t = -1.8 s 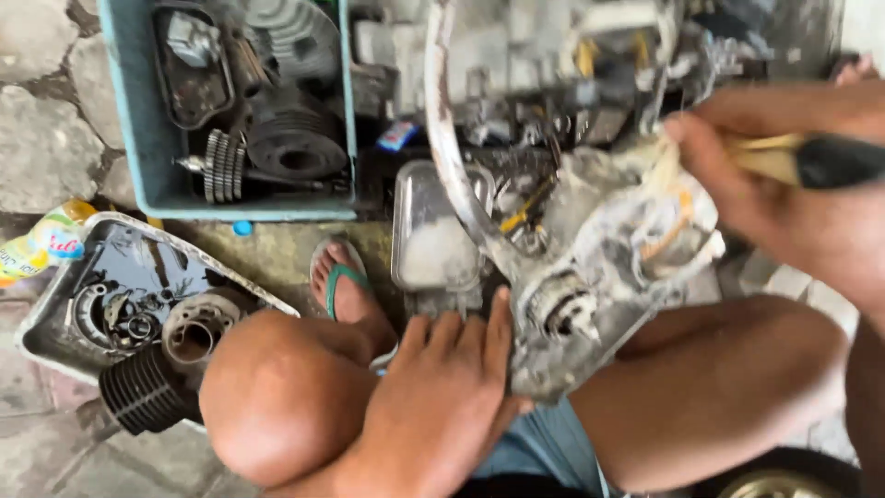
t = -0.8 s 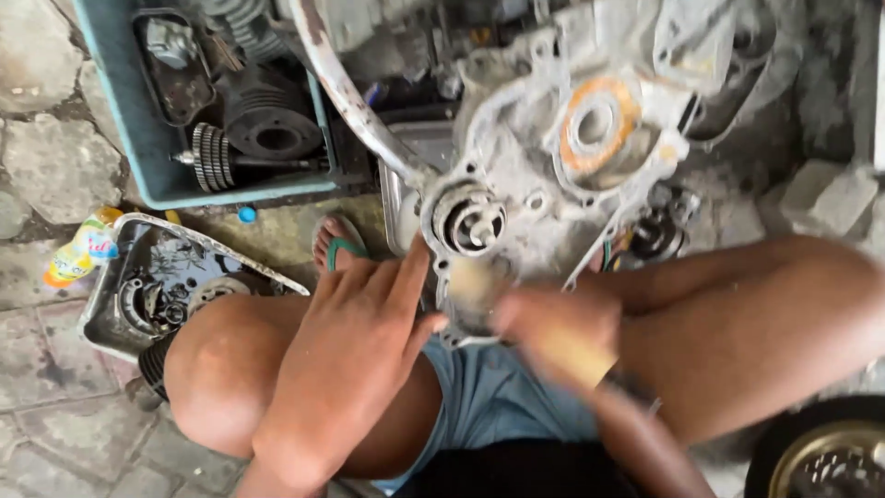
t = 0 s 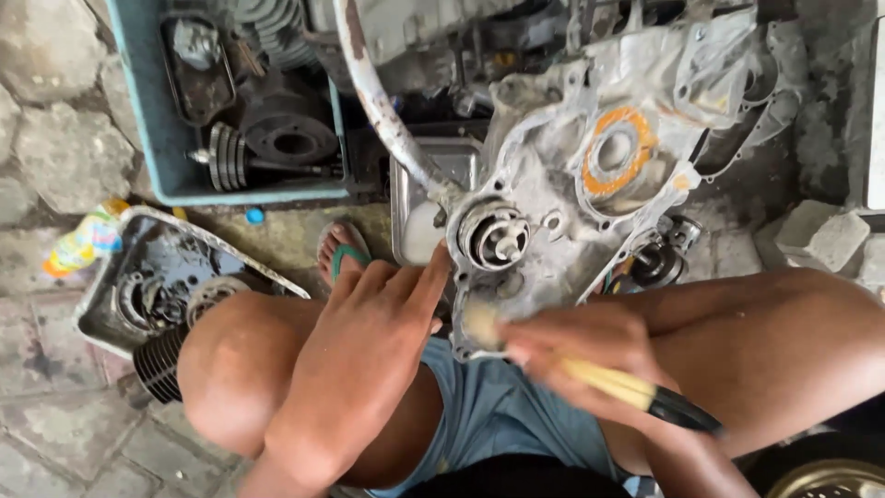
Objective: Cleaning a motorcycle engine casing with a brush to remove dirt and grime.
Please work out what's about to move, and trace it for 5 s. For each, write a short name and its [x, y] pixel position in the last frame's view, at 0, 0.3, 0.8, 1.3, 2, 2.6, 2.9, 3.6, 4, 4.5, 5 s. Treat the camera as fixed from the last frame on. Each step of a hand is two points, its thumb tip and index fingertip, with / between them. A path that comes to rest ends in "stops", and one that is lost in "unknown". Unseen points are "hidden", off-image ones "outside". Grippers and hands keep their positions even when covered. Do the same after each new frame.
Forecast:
wooden paintbrush with black-tipped handle: [592, 375] [595, 364] [568, 386] [549, 396] [607, 301] [669, 226] [661, 250] [659, 222] [617, 281] [646, 246] [633, 271]
metal engine casing with kick-start lever: [581, 191] [586, 184] [588, 194] [592, 195] [583, 165] [584, 182] [581, 174] [574, 193] [578, 195] [578, 188] [585, 209]
left hand: [431, 329]/[447, 246] [410, 317]/[447, 243] [414, 321]/[446, 249] [412, 316]/[447, 246] [411, 322]/[455, 255] [449, 323]/[453, 249] [451, 320]/[453, 246] [447, 322]/[448, 241] [452, 324]/[449, 247] [455, 320]/[447, 248] [462, 345]/[451, 258]
right hand: [508, 361]/[502, 349] [515, 349]/[520, 356] [498, 372]/[490, 349] [504, 376]/[483, 340] [542, 228]/[549, 234] [559, 204]/[569, 227] [586, 182]/[577, 195] [575, 180]/[571, 189] [564, 245]/[587, 273] [577, 228]/[570, 233] [587, 280]/[564, 224]

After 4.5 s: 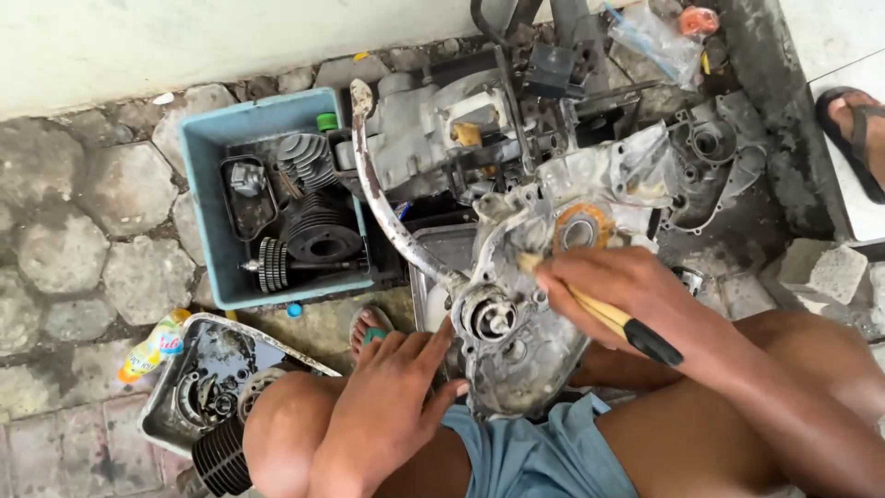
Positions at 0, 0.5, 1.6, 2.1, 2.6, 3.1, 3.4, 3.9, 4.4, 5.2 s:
wooden paintbrush with black-tipped handle: [599, 307] [591, 328] [572, 319] [567, 336] [568, 322] [589, 300] [586, 295] [595, 276] [596, 280] [611, 272]
metal engine casing with kick-start lever: [550, 263] [553, 281] [552, 275] [546, 267] [548, 270] [548, 274] [552, 276] [547, 278] [550, 274] [547, 265]
left hand: [463, 383]/[452, 322] [469, 404]/[454, 330] [507, 347]/[479, 231] [493, 350]/[466, 243] [471, 342]/[456, 279] [466, 340]/[449, 295] [468, 343]/[453, 292] [471, 345]/[461, 286] [486, 357]/[459, 284] [490, 362]/[451, 281]
right hand: [543, 298]/[541, 303] [556, 339]/[533, 296] [541, 315]/[518, 303] [547, 324]/[524, 313] [552, 320]/[527, 300] [554, 302]/[531, 281] [550, 297]/[533, 280] [557, 289]/[536, 265] [551, 299]/[525, 271] [566, 315]/[539, 288]

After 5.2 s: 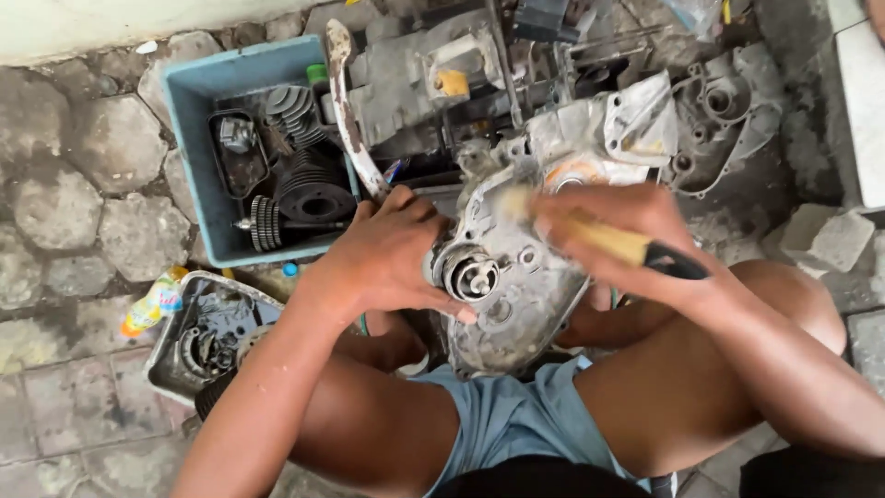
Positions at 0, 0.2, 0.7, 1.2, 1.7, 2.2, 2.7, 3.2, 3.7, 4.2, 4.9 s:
wooden paintbrush with black-tipped handle: [602, 238] [571, 283] [567, 279] [555, 278] [557, 283] [575, 284] [645, 277] [669, 202] [636, 231] [602, 289] [568, 289]
left hand: [477, 326]/[443, 245] [480, 329]/[446, 248] [474, 324]/[444, 244] [472, 330]/[441, 248] [472, 329]/[443, 247] [466, 332]/[440, 248] [469, 331]/[447, 240] [463, 329]/[440, 261] [472, 329]/[470, 237] [488, 320]/[444, 245] [478, 318]/[444, 246]
right hand: [553, 280]/[528, 253] [527, 287]/[515, 287] [532, 291]/[529, 290] [542, 303]/[517, 272] [512, 283]/[519, 286] [527, 289]/[523, 284] [584, 275]/[564, 263] [608, 205]/[602, 218] [580, 229]/[578, 254] [553, 276]/[540, 283] [544, 284]/[531, 287]

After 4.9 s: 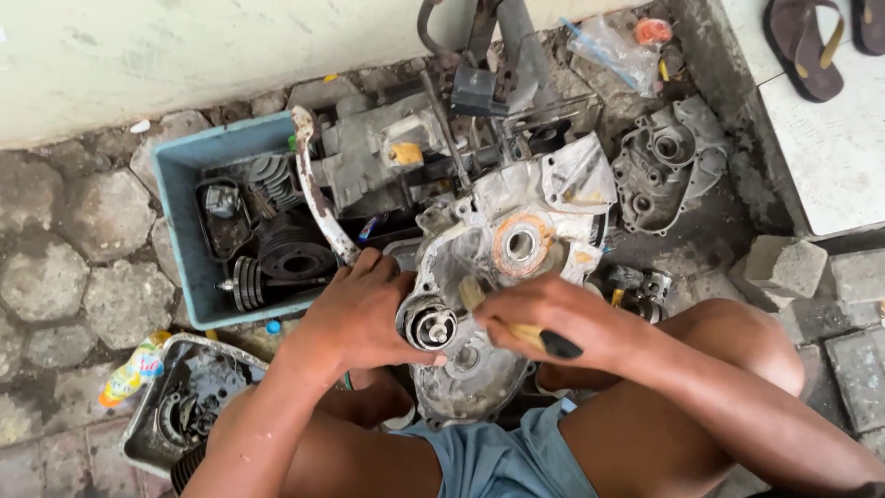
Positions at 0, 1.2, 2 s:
wooden paintbrush with black-tipped handle: [517, 326] [567, 356] [549, 422]
left hand: [442, 361]/[409, 292] [369, 333]/[361, 241] [362, 262]/[366, 268]
right hand: [495, 324]/[484, 328] [526, 352]/[512, 344] [501, 397]/[506, 358]

